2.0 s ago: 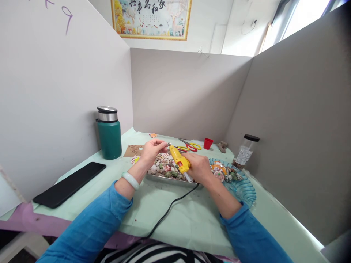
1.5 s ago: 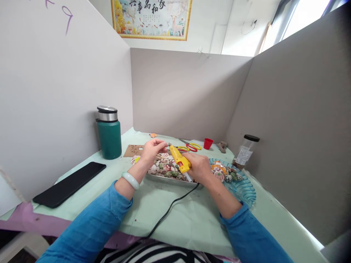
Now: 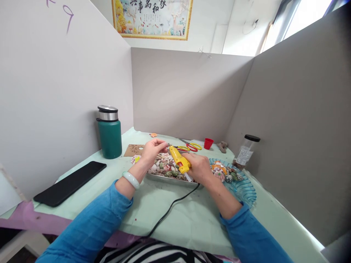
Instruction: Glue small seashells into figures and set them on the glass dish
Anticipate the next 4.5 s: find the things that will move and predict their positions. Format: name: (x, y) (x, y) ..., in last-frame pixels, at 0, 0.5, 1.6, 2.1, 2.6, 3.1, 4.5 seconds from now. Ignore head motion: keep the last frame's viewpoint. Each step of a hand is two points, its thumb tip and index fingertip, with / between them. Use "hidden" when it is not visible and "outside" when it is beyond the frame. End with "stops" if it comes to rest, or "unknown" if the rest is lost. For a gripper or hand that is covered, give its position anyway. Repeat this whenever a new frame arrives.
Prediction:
small seashell: (168, 145) (166, 145) (167, 145) (169, 146) (172, 148) (175, 149) hidden
left hand: (168, 144)/(165, 144) (167, 143)/(164, 144) (168, 144)/(166, 145) (170, 144)/(167, 146) (172, 146)/(169, 146) (175, 149)/(172, 150) (175, 152)/(174, 153)
right hand: (185, 164)/(180, 157) (186, 167)/(189, 161) (180, 153)/(177, 153) (181, 151)/(181, 151) (179, 151)/(182, 146) (179, 153)/(181, 148) (177, 154)/(181, 152)

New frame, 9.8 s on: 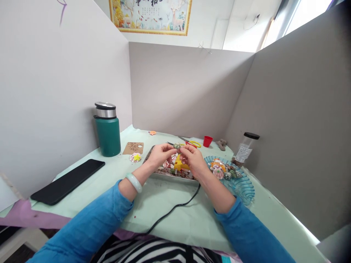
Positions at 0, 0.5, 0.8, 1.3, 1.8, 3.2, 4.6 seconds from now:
right hand: (180, 148)/(181, 150) (181, 147)/(181, 149) (182, 146)/(181, 149) (181, 147)/(181, 152) (181, 150)/(180, 153) (178, 154)/(173, 152) (176, 153)/(177, 145)

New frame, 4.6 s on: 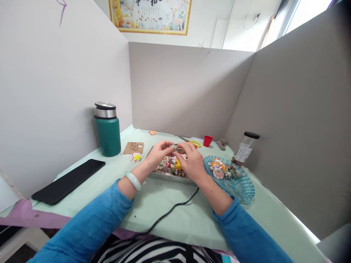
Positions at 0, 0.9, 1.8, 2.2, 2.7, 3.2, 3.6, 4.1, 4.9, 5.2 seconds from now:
left hand: (176, 148)/(174, 145) (176, 149)/(179, 149) (165, 140)/(165, 141) (159, 142)/(157, 147) (177, 148)/(180, 147) (174, 148)/(176, 146) (175, 149)/(176, 148) (174, 151)/(175, 149) (177, 149)/(175, 144) (176, 150)/(175, 145)
right hand: (177, 153)/(177, 145) (175, 158)/(173, 153) (174, 157)/(169, 152) (176, 156)/(175, 147) (177, 154)/(176, 146) (177, 154)/(176, 148) (178, 154)/(176, 149) (178, 153)/(176, 148) (180, 147)/(178, 148) (180, 146)/(178, 150)

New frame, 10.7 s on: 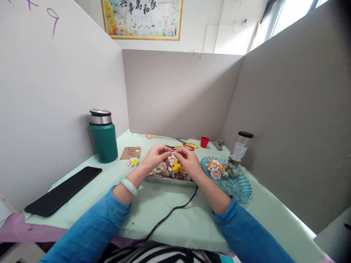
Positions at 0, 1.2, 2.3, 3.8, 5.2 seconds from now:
green and white seashell figure: (173, 153) (165, 156) (170, 153) (173, 155) (173, 155)
left hand: (173, 153)/(172, 153) (167, 156)/(165, 155) (171, 152)/(168, 153) (173, 154)/(173, 151) (175, 156)/(176, 151)
right hand: (175, 153)/(175, 155) (165, 175)/(168, 173) (173, 159)/(171, 153) (178, 152)/(174, 152) (177, 155)/(174, 156)

